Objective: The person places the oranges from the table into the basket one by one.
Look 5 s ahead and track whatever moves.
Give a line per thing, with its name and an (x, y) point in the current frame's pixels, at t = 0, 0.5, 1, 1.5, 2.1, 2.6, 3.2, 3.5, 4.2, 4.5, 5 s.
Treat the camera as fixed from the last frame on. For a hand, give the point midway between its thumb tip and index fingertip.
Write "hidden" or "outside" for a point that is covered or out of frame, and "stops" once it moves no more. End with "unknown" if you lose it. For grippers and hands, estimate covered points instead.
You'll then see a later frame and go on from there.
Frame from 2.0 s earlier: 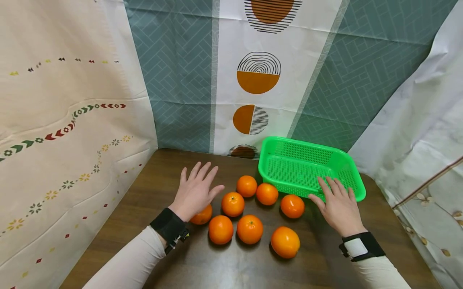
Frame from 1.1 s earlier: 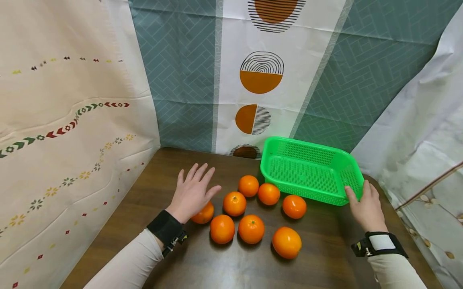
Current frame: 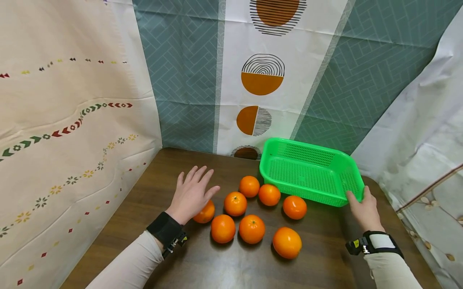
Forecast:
green plastic basket: (310, 171) (301, 170) (293, 166) (285, 165) (276, 164) (270, 164) (262, 163) (258, 162) stops
right hand: (360, 188) (349, 185) (340, 183) (330, 180) (319, 179) (312, 179) (303, 177) (300, 177) stops

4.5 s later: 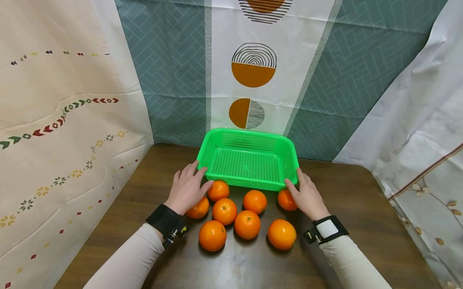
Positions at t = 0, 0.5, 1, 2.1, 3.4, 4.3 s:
left hand: (207, 176) (207, 176) (207, 176) (217, 190) (225, 241) (217, 246)
right hand: (291, 174) (291, 174) (291, 175) (281, 183) (270, 192) (270, 190)

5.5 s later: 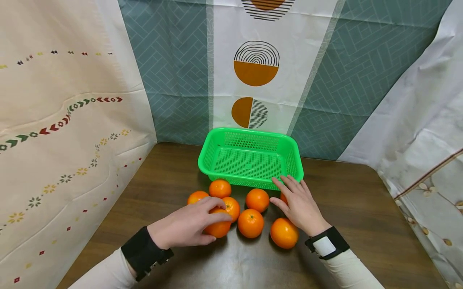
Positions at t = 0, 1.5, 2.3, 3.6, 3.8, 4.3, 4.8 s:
orange: (217, 222) (219, 161) (222, 158) (221, 166) stops
left hand: (221, 231) (223, 162) (225, 159) (225, 167) stops

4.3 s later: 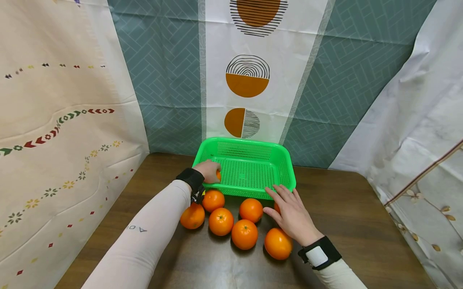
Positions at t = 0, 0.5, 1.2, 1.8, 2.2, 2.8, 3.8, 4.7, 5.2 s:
left hand: (216, 177) (217, 177) (220, 166) (219, 173) (211, 185) (205, 205) (200, 217) (197, 218) (194, 218)

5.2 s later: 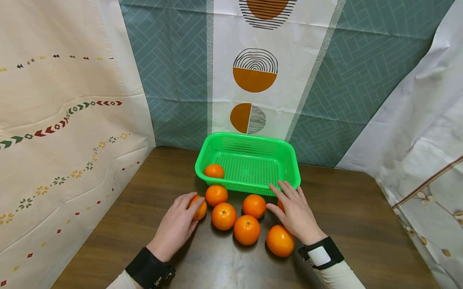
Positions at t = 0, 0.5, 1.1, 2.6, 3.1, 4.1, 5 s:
orange: (195, 208) (195, 207) (194, 205) (209, 166) (211, 159) (216, 151) (218, 151)
left hand: (198, 212) (197, 210) (197, 205) (211, 168) (213, 160) (218, 151) (222, 150)

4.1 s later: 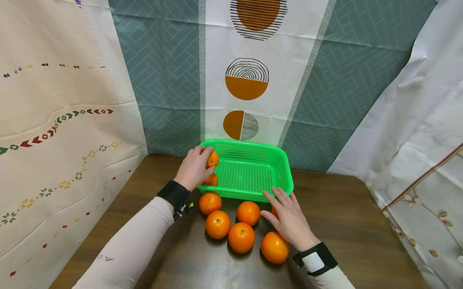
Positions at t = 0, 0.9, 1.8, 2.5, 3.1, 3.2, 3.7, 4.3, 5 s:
orange: (210, 158) (211, 157) (213, 164) (212, 166) stops
left hand: (211, 158) (215, 156) (217, 163) (216, 164) (218, 164) (219, 164) (220, 165) (223, 163) (218, 179)

